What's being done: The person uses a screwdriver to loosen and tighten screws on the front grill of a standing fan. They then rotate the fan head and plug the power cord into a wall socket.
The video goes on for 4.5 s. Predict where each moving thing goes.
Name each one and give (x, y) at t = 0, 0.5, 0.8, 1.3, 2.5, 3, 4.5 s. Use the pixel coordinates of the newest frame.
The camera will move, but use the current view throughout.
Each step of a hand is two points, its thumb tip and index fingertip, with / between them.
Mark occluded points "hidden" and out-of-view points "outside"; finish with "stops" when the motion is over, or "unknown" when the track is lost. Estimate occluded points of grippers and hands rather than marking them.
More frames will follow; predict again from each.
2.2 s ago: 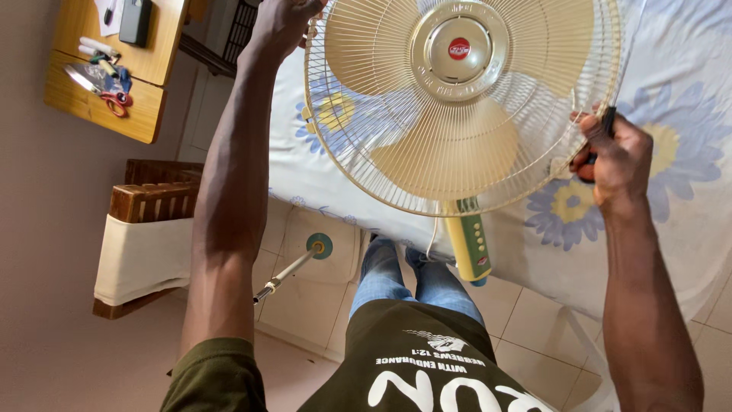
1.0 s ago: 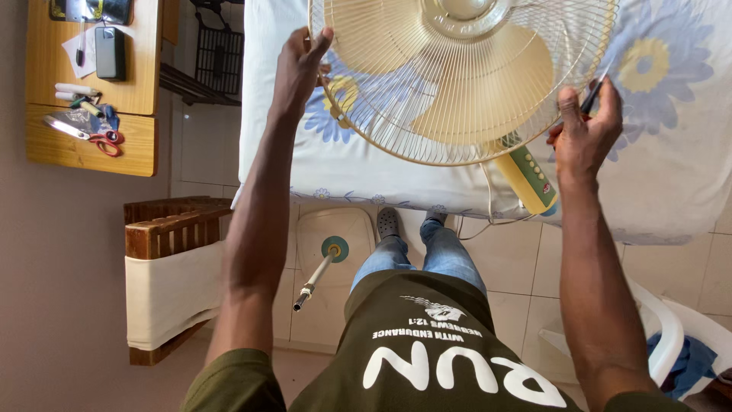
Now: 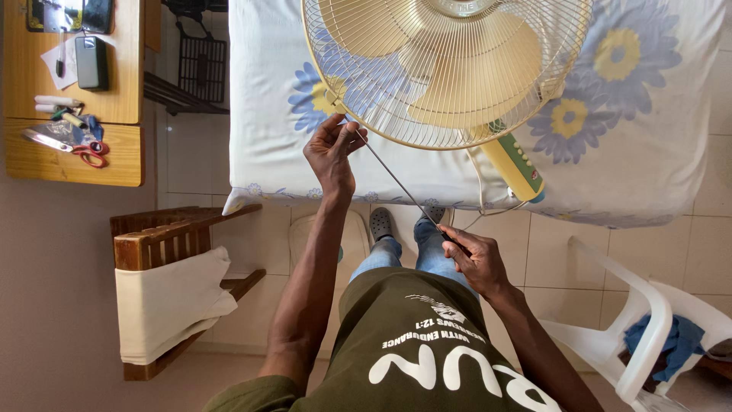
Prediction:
cream fan head with wire grille: (450, 34) (447, 35) (448, 34) (449, 30) (444, 26) (444, 19) (436, 17)
long screwdriver with red and black handle: (412, 199) (408, 200) (409, 197) (414, 198) (415, 198) (404, 194) (396, 193)
left hand: (350, 123)/(343, 111) (347, 115)/(323, 89) (351, 118)/(325, 89) (345, 113)/(321, 85) (325, 101)/(317, 82) (322, 77)/(321, 79) (317, 81)/(318, 78)
right hand: (443, 244)/(440, 225) (437, 253)/(437, 236) (441, 249)/(441, 230) (453, 258)/(454, 244) (462, 251)/(471, 247) (449, 259)/(456, 253) (447, 251)/(447, 246)

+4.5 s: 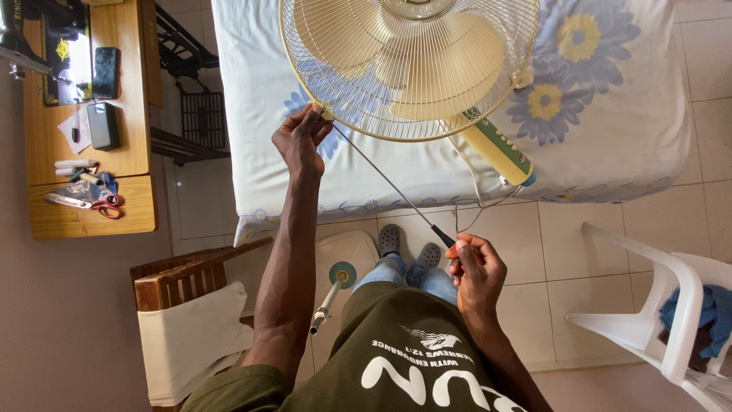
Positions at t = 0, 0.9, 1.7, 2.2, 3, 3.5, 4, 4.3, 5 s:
cream fan head with wire grille: (412, 34) (412, 30) (409, 31) (411, 37) (411, 30) (420, 15) (421, 8) (416, 1) outside
long screwdriver with red and black handle: (403, 197) (401, 197) (403, 198) (404, 201) (398, 197) (498, 211) (609, 1) (565, 2) outside
left hand: (315, 107)/(315, 106) (314, 108)/(314, 106) (311, 108)/(312, 105) (314, 111)/(315, 108) (314, 110)/(315, 107) (331, 115)/(333, 116) (332, 124)/(324, 115) (282, 51)/(293, 50) outside
right hand: (460, 243)/(459, 239) (455, 248)/(456, 241) (453, 252)/(460, 241) (462, 244)/(462, 237) (452, 245)/(446, 237) (535, 228)/(514, 228) (567, 41)/(571, 47) (540, 7)/(553, 20) outside

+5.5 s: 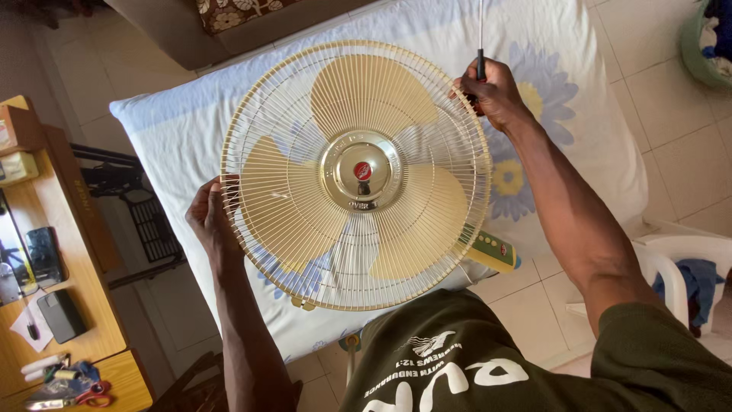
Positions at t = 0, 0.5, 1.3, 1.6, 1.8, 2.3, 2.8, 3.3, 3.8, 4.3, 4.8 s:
cream fan head with wire grille: (359, 177) (361, 179) (335, 190) (347, 214) (356, 222) (364, 220) (356, 213) (345, 204) (337, 201) (357, 214) (348, 232)
long screwdriver with red and black handle: (480, 51) (455, 40) (477, 112) (458, 156) (454, 162) (456, 154) (469, 146) (492, 123) (504, 124) stops
left hand: (216, 185)/(229, 178) (217, 187)/(231, 181) (287, 329)/(279, 319) (377, 318)/(362, 307) (379, 316)/(361, 310) (390, 318)/(365, 317) (400, 318)/(376, 313) (429, 290)/(416, 283) (354, 280)/(354, 268) (349, 327)/(343, 285) (362, 333)/(344, 297)
right hand: (456, 79)/(470, 81) (439, 66)/(454, 62) (472, 154)/(474, 157) (461, 239)/(473, 230) (461, 244)/(472, 231) (462, 250)/(472, 231) (491, 210)/(494, 205) (514, 189)/(518, 173) (438, 229)/(427, 223) (471, 185)/(433, 178) (416, 178)/(388, 189)

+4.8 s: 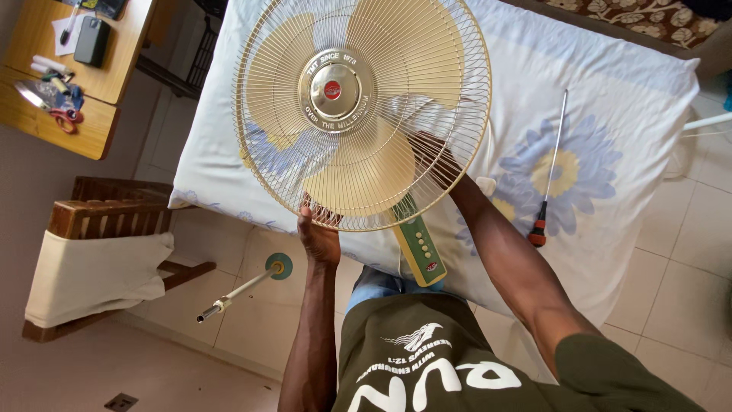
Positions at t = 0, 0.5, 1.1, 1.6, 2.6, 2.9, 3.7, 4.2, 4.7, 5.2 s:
cream fan head with wire grille: (357, 105) (350, 116) (359, 124) (359, 137) (156, 283) (119, 284) (85, 333) (84, 361) (70, 377) (77, 393)
left hand: (306, 211)/(313, 184) (290, 220)/(300, 198) (298, 234)/(308, 207) (284, 249)/(296, 213) (133, 386)/(155, 335) (199, 336)/(197, 313) (191, 287)/(170, 277) (178, 277)/(147, 273) (186, 273)/(147, 272) (186, 266)/(138, 265)
right hand: (446, 119)/(415, 117) (406, 120)/(378, 124) (404, 147)/(381, 155) (400, 160)/(375, 163) (197, 248)/(187, 245) (143, 258)/(135, 255) (70, 267)/(60, 266) unknown

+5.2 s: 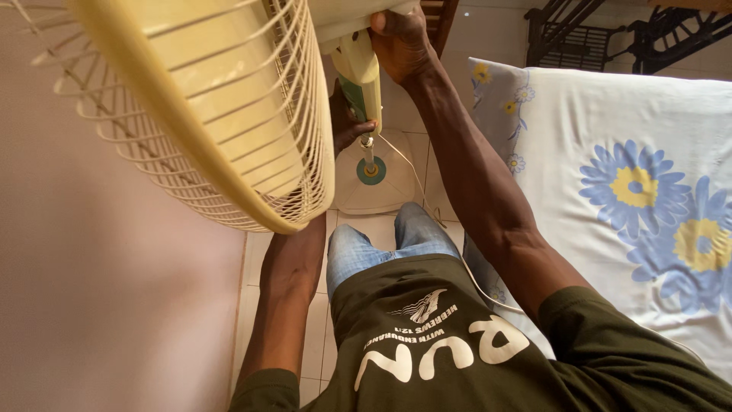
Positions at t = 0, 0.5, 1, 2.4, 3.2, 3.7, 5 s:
cream fan head with wire grille: (234, 89) (221, 73) (213, 70) (187, 94) (270, 90) (244, 90) (310, 207)
left hand: (376, 123)/(353, 74) (377, 125)/(365, 70) (374, 127)/(366, 75) (372, 75)/(355, 65) (354, 101)/(350, 84) (293, 151)/(308, 132) (307, 258)/(323, 236)
right hand: (381, 22)/outside (391, 24)/outside (387, 23)/outside (346, 78)/(351, 46) (324, 73)/(341, 29) (326, 81)/(339, 34) (443, 198)/(443, 177)

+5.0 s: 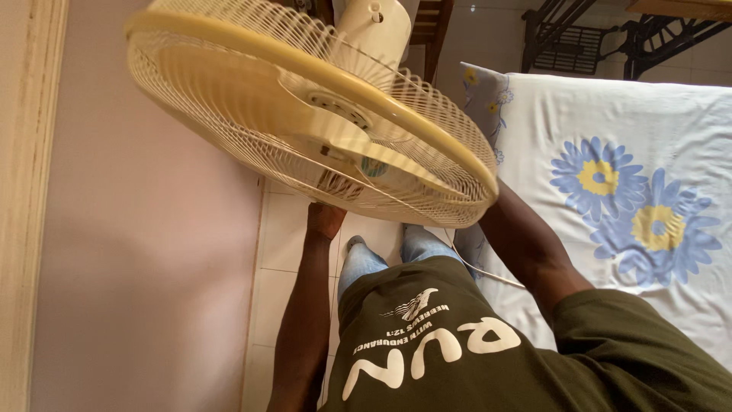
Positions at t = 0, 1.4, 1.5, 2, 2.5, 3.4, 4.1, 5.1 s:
cream fan head with wire grille: (326, 114) (390, 75) (395, 77) (401, 76) (344, 93) stops
left hand: (318, 189)/(332, 173) (357, 181)/(359, 164) (360, 189)/(366, 171) (334, 141)/(333, 128) (320, 121)/(325, 106) (307, 115)/(317, 106) stops
right hand: (439, 132)/(441, 116) (433, 141)/(436, 132) (443, 139)/(439, 130) (421, 153)/(416, 148) (331, 127)/(329, 127) (323, 131)/(322, 122) (314, 113)/(323, 116) (317, 118)/(328, 128)

